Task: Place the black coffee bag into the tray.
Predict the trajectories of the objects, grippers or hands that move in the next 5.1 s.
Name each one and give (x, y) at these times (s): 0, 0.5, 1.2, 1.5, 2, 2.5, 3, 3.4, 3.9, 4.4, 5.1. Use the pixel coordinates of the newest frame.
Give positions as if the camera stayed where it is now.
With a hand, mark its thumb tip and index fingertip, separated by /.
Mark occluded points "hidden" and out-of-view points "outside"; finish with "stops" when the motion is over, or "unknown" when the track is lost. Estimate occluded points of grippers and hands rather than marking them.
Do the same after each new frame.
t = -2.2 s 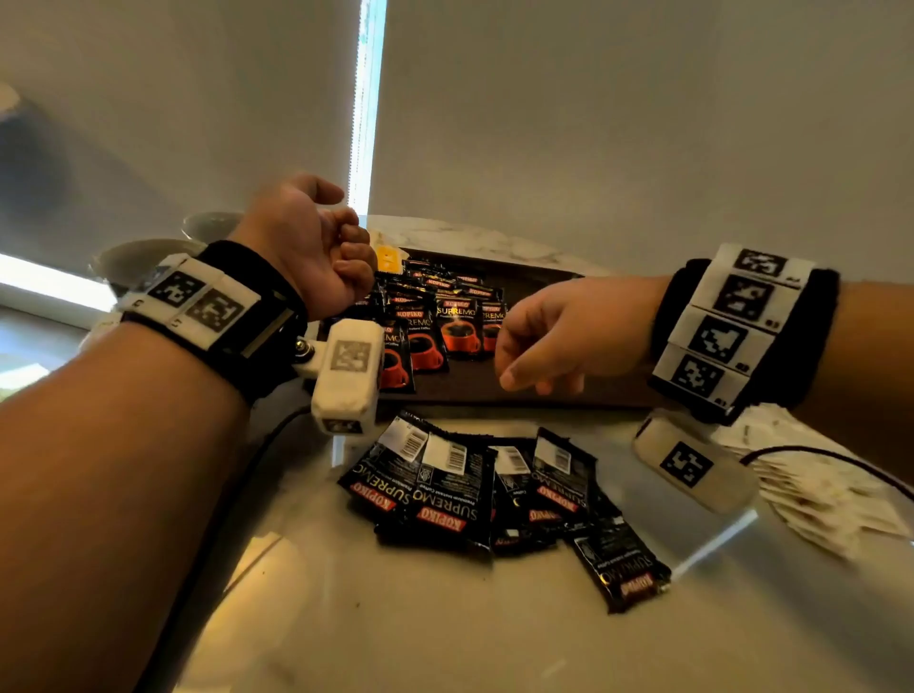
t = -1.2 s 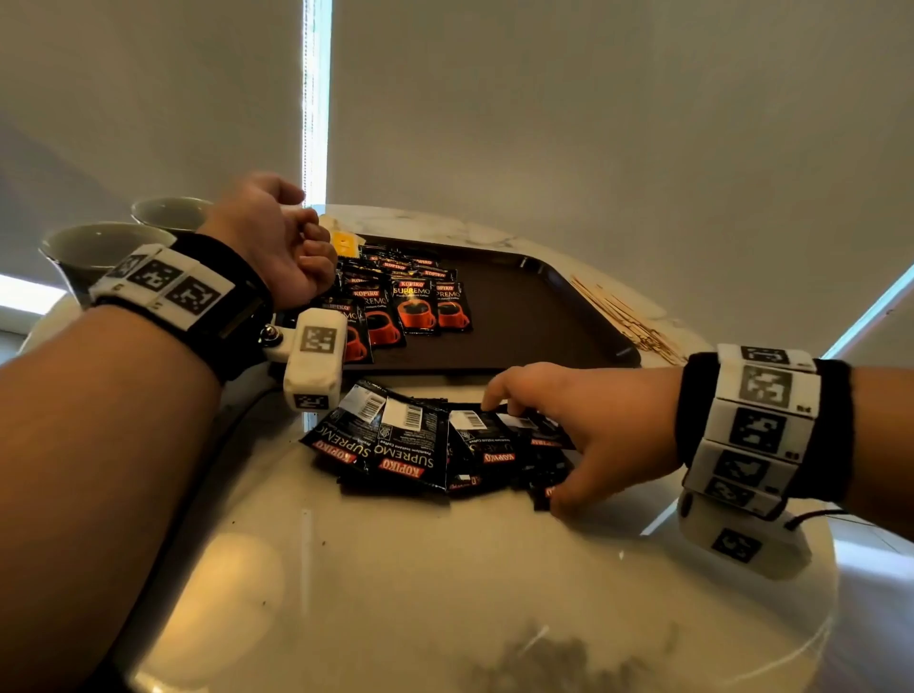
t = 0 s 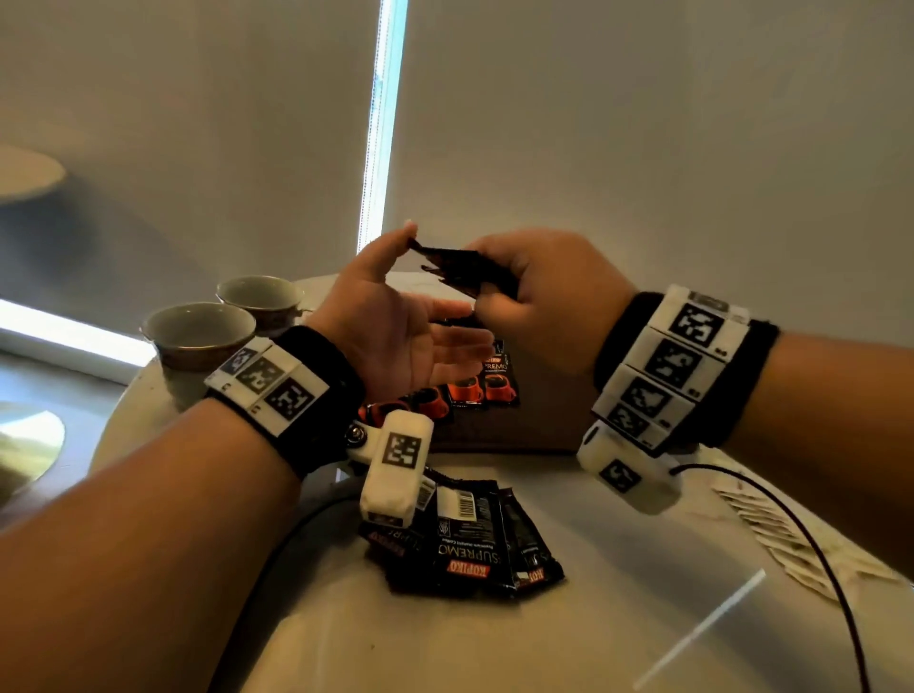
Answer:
stack of black coffee sachets: (464, 269) (407, 297) (374, 294) (374, 297) (417, 328) (419, 332) (440, 340) (494, 375) (500, 365) (506, 372) (480, 345)
bunch of black coffee sachets: (464, 536) (464, 536) (417, 546) (472, 548) (485, 540) (499, 541) (524, 432) hidden hidden hidden hidden
left hand: (425, 228)/(487, 313) (402, 267)/(426, 264) (375, 262)/(376, 242) (380, 251)/(392, 262) (423, 279)/(443, 290) (426, 288)/(451, 294) (445, 295)/(472, 297) (523, 305)/(560, 354) (516, 341)/(544, 352) (529, 311)/(568, 355) (494, 297)/(509, 314)
right hand: (480, 288)/(460, 283) (435, 338)/(429, 267) (441, 604)/(386, 494) (485, 613)/(443, 503) (500, 591)/(454, 511) (493, 596)/(445, 499) (503, 469)/(483, 408) (479, 394)/(484, 310) (493, 433)/(506, 304) (495, 442)/(481, 331) (514, 389)/(528, 350)

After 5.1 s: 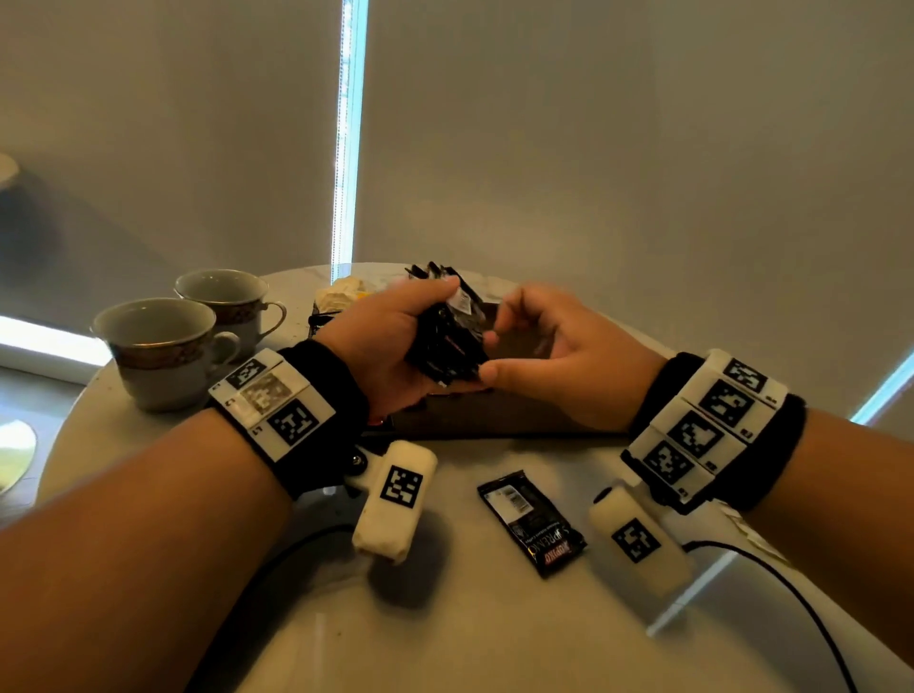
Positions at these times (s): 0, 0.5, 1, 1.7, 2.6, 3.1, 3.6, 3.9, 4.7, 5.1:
stack of black coffee sachets: (447, 332) (427, 328) (447, 342) (491, 350) (480, 360) (457, 357) (368, 277) (369, 278) (381, 293) (391, 305)
black coffee sachet: (531, 523) (531, 477) (482, 318) hidden hidden (505, 334) (500, 354) (491, 361) (484, 368) (490, 373)
left hand: (457, 283)/(476, 300) (441, 302)/(452, 271) (470, 288)/(500, 315) (490, 308)/(530, 332) (490, 341)/(517, 344) (476, 333)/(482, 342) (381, 259)/(398, 259) (385, 260)/(399, 259) (390, 268)/(401, 270) (402, 281)/(407, 282)
right hand: (476, 374)/(491, 334) (529, 484)/(508, 454) (477, 332)/(492, 303) (485, 398)/(509, 332) (472, 389)/(477, 339) (510, 345)/(490, 316) (510, 367)/(509, 350) (511, 376)/(507, 358) (498, 371)/(502, 373) (502, 357)/(510, 362)

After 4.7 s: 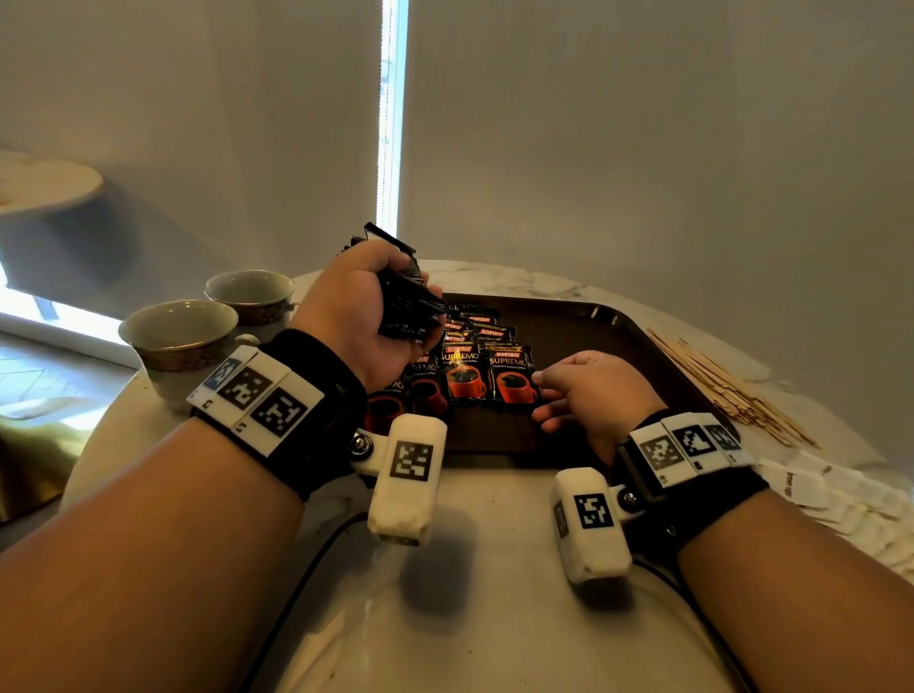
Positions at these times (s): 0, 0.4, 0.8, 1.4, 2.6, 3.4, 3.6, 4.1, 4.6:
stack of black coffee sachets: (403, 293) (414, 306) (461, 342) (462, 367) (447, 358) (398, 303) (400, 304) (447, 368) (452, 373)
black coffee sachet: hidden hidden (482, 302) (497, 334) (530, 307) (475, 379) (471, 379) (481, 387) (485, 394)
left hand: (412, 265)/(425, 267) (426, 280)/(432, 280) (484, 313)/(492, 320) (496, 334)/(505, 345) (484, 304)/(496, 339) (407, 263)/(406, 267) (411, 266)/(411, 273) (476, 323)/(478, 343) (473, 331)/(472, 342)
right hand: (534, 377)/(539, 379) (539, 362)/(548, 367) (513, 355)/(509, 289) (518, 351)/(507, 325) (544, 334)/(534, 335) (507, 388)/(509, 372) stops

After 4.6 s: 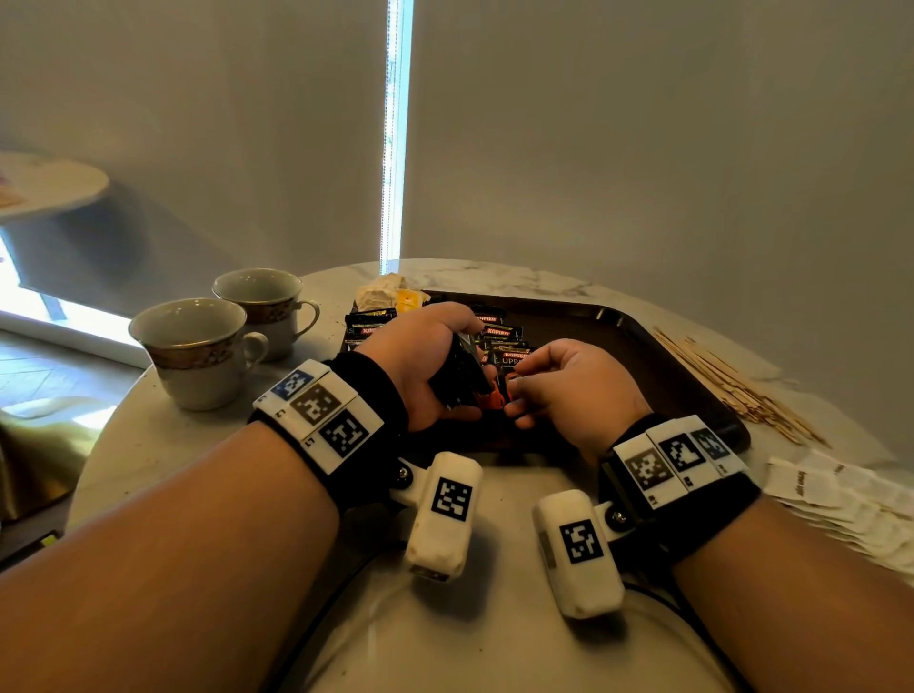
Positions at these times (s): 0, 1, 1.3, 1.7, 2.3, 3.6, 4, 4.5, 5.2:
stack of black coffee sachets: (460, 372) (472, 346) (474, 355) (463, 359) (438, 330) (463, 375) (462, 375) (450, 355) (471, 345)
black coffee sachet: hidden (491, 323) (508, 335) (562, 315) (540, 372) (527, 384) (526, 386) (527, 386) (530, 397)
left hand: (481, 329)/(479, 340) (471, 315)/(492, 317) (483, 324)/(492, 324) (485, 317)/(488, 327) (456, 289)/(456, 287) (485, 334)/(484, 343) (486, 335)/(483, 342) (483, 298)/(478, 324) (471, 302)/(496, 301)
right hand: (513, 386)/(517, 373) (520, 370)/(511, 314) (528, 369)/(512, 320) (577, 315)/(567, 315) (556, 372)/(546, 358) (543, 384)/(547, 370) (544, 384)/(550, 372) (547, 368)/(551, 362) (518, 365)/(508, 308)

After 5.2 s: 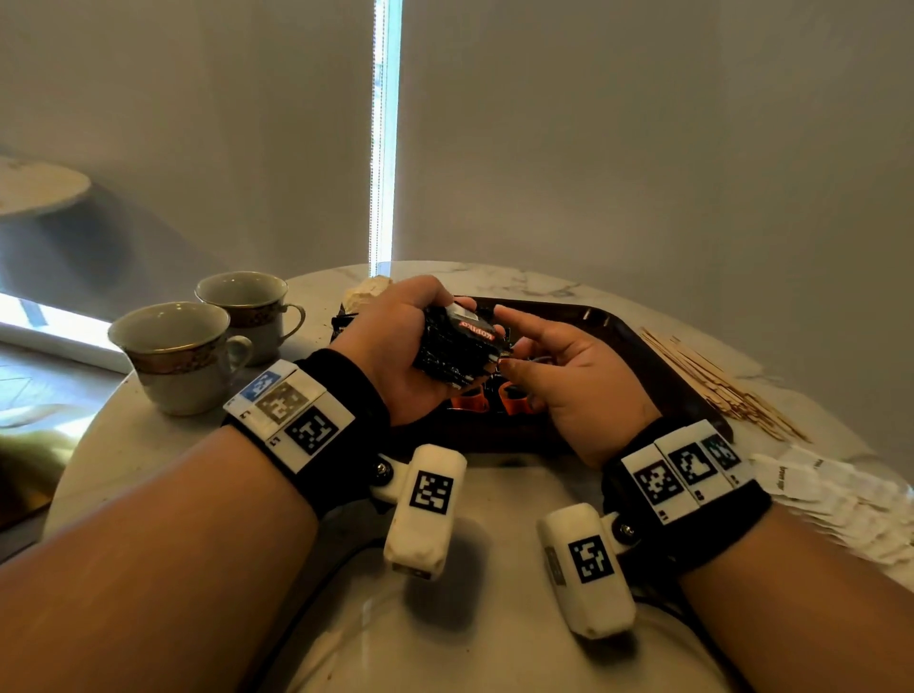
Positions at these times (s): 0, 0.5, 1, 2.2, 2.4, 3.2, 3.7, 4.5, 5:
stack of black coffee sachets: (457, 346) (454, 370) (404, 321) (446, 382) (449, 384) (448, 384) (444, 384) (467, 372) (453, 374)
black coffee sachet: (474, 323) (481, 352) (505, 333) (482, 391) (483, 391) (482, 393) (502, 387) (507, 388) (511, 389)
black coffee sachet: hidden hidden hidden hidden hidden hidden hidden (477, 357) (495, 334)
left hand: (457, 303)/(481, 302) (475, 333)/(488, 337) (414, 275)/(414, 280) (473, 340)/(473, 353) (476, 341)/(477, 357) (472, 341)/(476, 355) (471, 343)/(469, 347) (484, 331)/(488, 342) (484, 310)/(492, 338)
right hand: (504, 365)/(493, 308) (512, 364)/(490, 338) (518, 354)/(514, 345) (489, 398)/(489, 386) (486, 397)/(486, 384) (493, 386)/(481, 385) (512, 363)/(504, 371) (504, 394)/(483, 342) (521, 345)/(504, 332)

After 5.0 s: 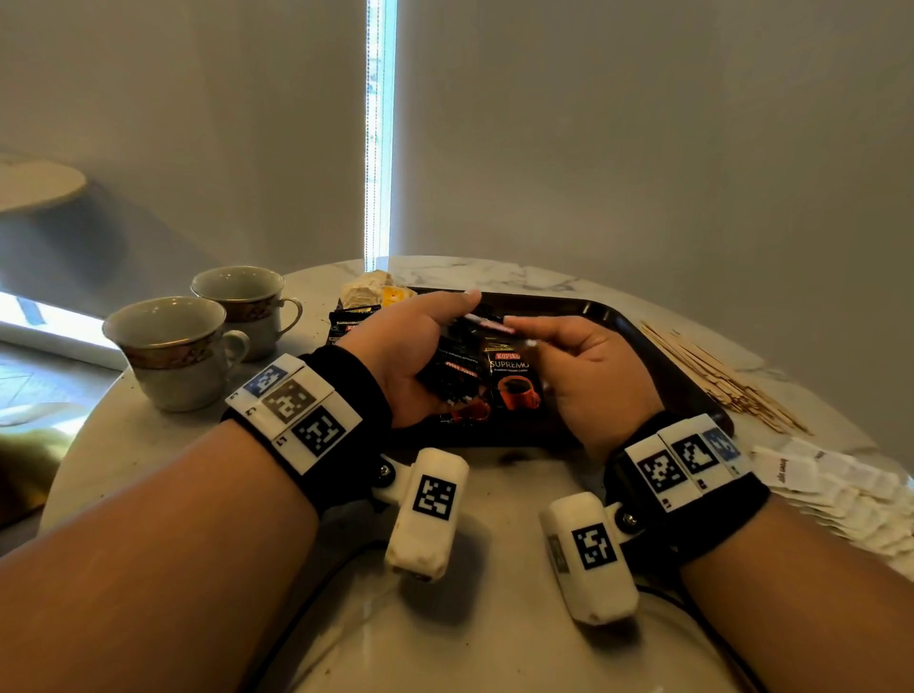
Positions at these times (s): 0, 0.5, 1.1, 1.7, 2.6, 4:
stack of black coffee sachets: (451, 367) (435, 352) (450, 367) (469, 377) (477, 382) (453, 349)
black coffee sachet: (493, 327) (532, 362) (519, 383) (520, 388) (519, 389) (517, 401)
left hand: (482, 303)/(491, 331) (458, 309)/(459, 323) (477, 323)/(477, 334) (495, 327)/(500, 349) (503, 331)/(501, 344) (463, 312)/(476, 311)
right hand: (519, 338)/(502, 325) (553, 345)/(548, 328) (540, 369)/(535, 345) (538, 377)/(533, 351) (537, 360)/(533, 356) (494, 354)/(476, 326)

